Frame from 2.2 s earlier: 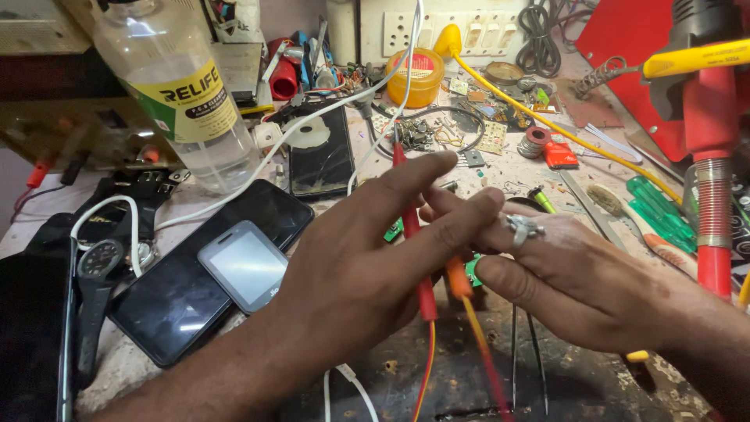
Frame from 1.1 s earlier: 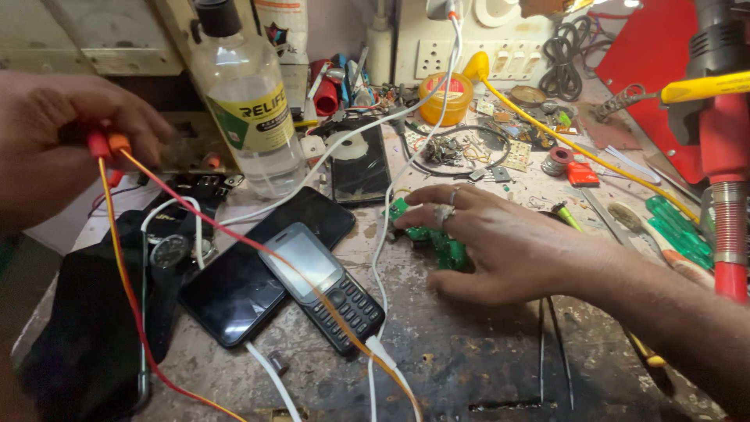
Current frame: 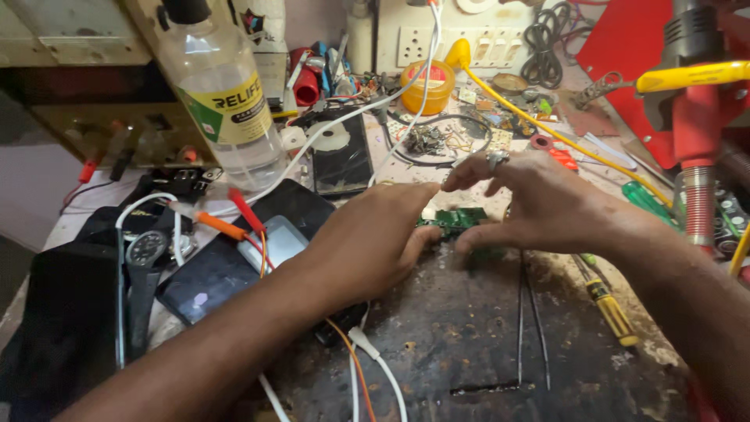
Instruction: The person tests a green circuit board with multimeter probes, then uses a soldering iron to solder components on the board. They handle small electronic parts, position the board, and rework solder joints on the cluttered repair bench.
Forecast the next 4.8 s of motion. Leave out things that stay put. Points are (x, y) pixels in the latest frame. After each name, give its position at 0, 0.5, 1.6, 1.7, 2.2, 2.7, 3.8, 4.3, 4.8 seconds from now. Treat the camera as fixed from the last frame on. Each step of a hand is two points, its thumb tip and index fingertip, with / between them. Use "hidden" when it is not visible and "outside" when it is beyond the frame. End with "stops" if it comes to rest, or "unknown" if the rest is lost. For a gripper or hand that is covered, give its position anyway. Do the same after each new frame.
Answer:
green circuit board: (466, 219) (497, 205) (459, 215) (444, 199) (433, 193) (452, 195) (454, 161) (447, 181) (447, 178)
green circuit board: (434, 223) (432, 185) (425, 197) (414, 183) (404, 173) (420, 181) (432, 165) (432, 177) (435, 177)
left hand: (442, 234)/(441, 188) (439, 212)/(424, 193) (448, 216)/(445, 215) (441, 196)/(438, 200) (427, 180)/(428, 182) (440, 197)/(443, 182) (442, 190)/(429, 131) (444, 188)/(439, 143) (446, 204)/(411, 129)
right hand: (456, 258)/(447, 187) (497, 198)/(479, 175) (468, 200)/(453, 183) (492, 217)/(482, 173) (489, 251)/(473, 240) (475, 172)/(460, 158) (478, 155)/(464, 153) (463, 178)/(457, 135) (445, 231)/(433, 143)

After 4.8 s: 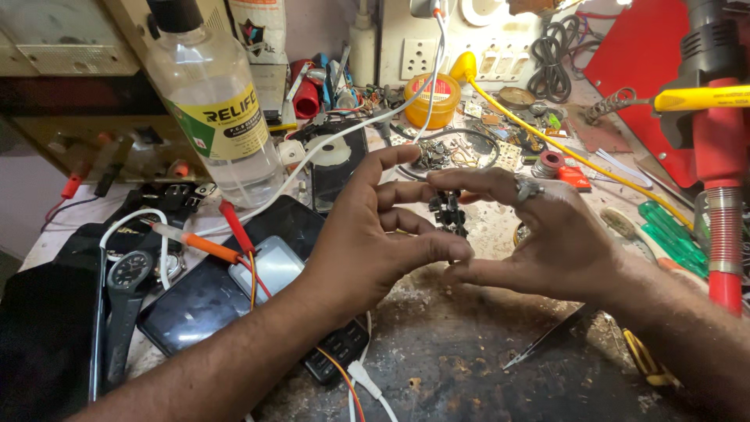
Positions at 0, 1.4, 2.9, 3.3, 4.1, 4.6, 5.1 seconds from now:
green circuit board: (456, 216) (464, 232) (508, 192) stops
green circuit board: (442, 213) (451, 234) (486, 191) stops
left hand: (454, 246)/(414, 156) (441, 211)/(440, 173) (410, 209)/(407, 201) (417, 247)/(403, 224) (407, 243)/(403, 216) (325, 123)/(332, 119) (431, 232)/(437, 222)
right hand: (452, 276)/(440, 176) (461, 276)/(442, 189) (475, 226)/(502, 188) (476, 235)/(494, 192) (488, 188)/(492, 172) (517, 157)/(518, 144) (491, 224)/(480, 140)

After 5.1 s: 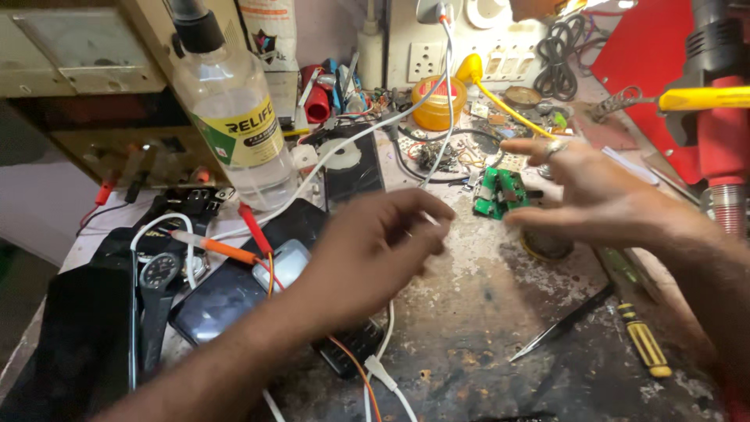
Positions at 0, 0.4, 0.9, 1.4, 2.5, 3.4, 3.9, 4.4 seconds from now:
green circuit board: (513, 191) (513, 191) (513, 191) (513, 191) (490, 211) (482, 219) (469, 225) (476, 235)
green circuit board: (489, 193) (489, 193) (489, 193) (489, 193) (467, 214) (444, 250) hidden hidden
left hand: (441, 234)/(447, 224) (466, 354)/(480, 320) (453, 363)/(480, 318) (485, 334)/(503, 274) (461, 252)/(441, 202) (450, 274)/(439, 202) (465, 273)/(443, 215) (441, 265)/(437, 216)
right hand: (499, 224)/(487, 143) (469, 253)/(455, 178) (417, 364)/(373, 321) (379, 298)/(368, 251) (476, 236)/(467, 193) (477, 249)/(459, 193) (473, 245)/(460, 196) (549, 124)/(563, 133)

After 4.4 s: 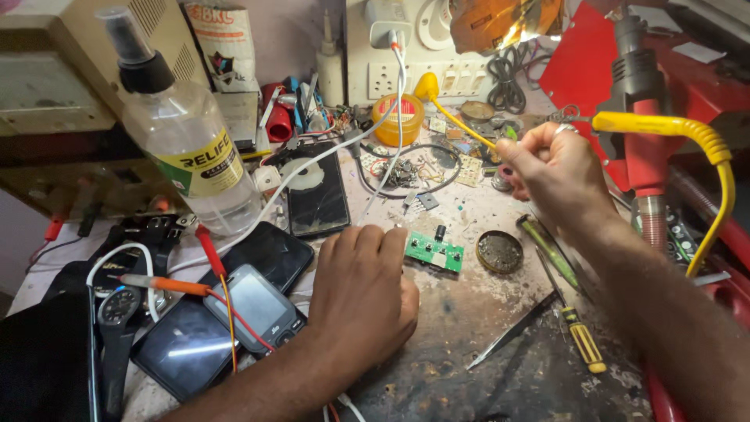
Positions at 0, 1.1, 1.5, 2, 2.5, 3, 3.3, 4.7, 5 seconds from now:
green circuit board: (435, 252) (442, 269) (444, 269) (450, 262) (454, 268) (455, 267) (455, 266) (458, 264) (460, 271)
yellow soldering iron: (642, 124) (642, 124) (627, 128) (720, 154) (702, 177) (698, 179) (695, 178) (699, 197) (709, 190)
small black capacitor: (439, 232) (420, 255) (423, 256) (427, 257) (431, 262) (431, 260) (431, 259) (435, 263) (437, 262)
left hand: (403, 282)/(398, 236) (411, 259)/(420, 234) (428, 263)/(422, 255) (431, 269)/(424, 256) (434, 271)/(427, 260) stops
right hand: (498, 144)/(511, 152) (547, 164)/(559, 157) (574, 130)/(599, 107) (658, 157)/(641, 168) (640, 201)/(614, 210) (628, 199)/(609, 201) (625, 200)/(608, 197) (622, 202)/(613, 216) (644, 197)/(635, 200)

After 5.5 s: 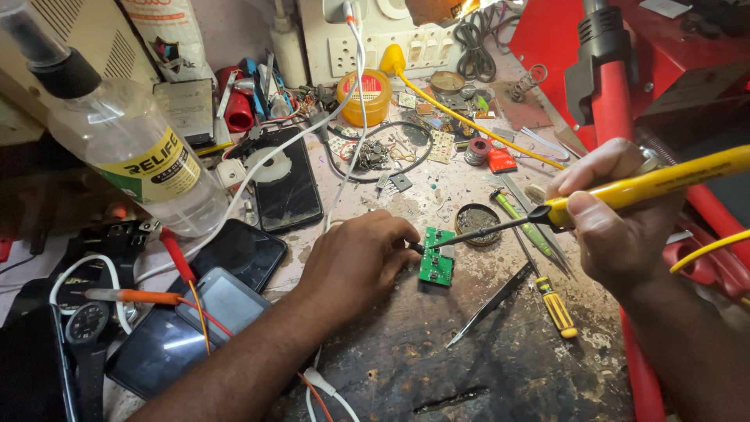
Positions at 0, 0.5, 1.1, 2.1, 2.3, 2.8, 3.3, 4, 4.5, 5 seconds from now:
yellow soldering iron: (639, 189) (633, 187) (620, 177) (619, 175) (614, 174) (606, 167) stops
right hand: (577, 198)/(580, 195) (566, 196)/(568, 199) (563, 180)/(564, 196) (561, 175)/(562, 193) (560, 175)/(561, 190) (557, 167)/(557, 184) (558, 168)/(560, 185) (559, 168)/(560, 187) (567, 164)/(563, 178) (560, 165)/(561, 183)

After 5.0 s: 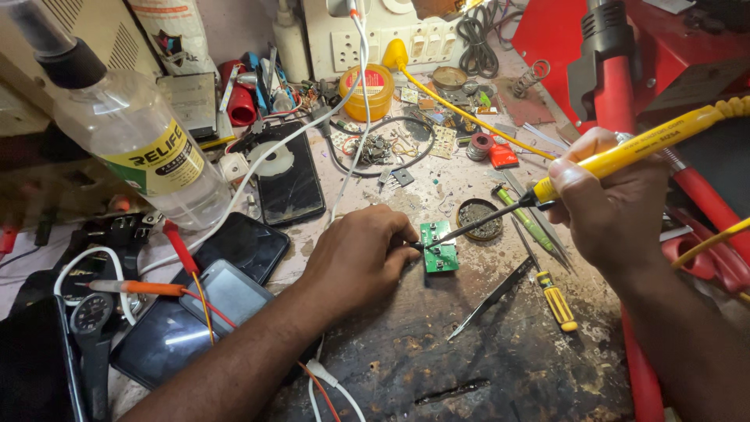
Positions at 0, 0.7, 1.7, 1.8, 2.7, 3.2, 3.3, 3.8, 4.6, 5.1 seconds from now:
green circuit board: hidden hidden hidden hidden hidden hidden hidden (349, 287) (392, 259) (382, 302)
yellow soldering iron: (609, 161) (647, 144) (673, 143) (673, 143) (749, 104) (731, 30) (687, 19) (588, 86) (693, 90) (641, 120)
small black capacitor: (416, 245) (413, 241) (399, 217) (401, 224) hidden hidden hidden (395, 226) stops
left hand: (416, 257)/(410, 246) (412, 252)/(407, 242) (398, 226)/(391, 214) (400, 235)/(394, 225) (431, 291)/(432, 196) (440, 299)/(430, 193) (430, 291)/(431, 193) (368, 188)/(374, 168) (390, 253)/(368, 237) (379, 289)/(388, 245)
right hand: (561, 161)/(562, 179) (593, 148)/(587, 164) (649, 134)/(624, 151) (653, 135)/(621, 154) (721, 103)/(704, 103) (671, 41)/(669, 44) (634, 33)/(632, 37) (547, 88)/(569, 74) (672, 91)/(647, 101) (599, 133)/(582, 153)

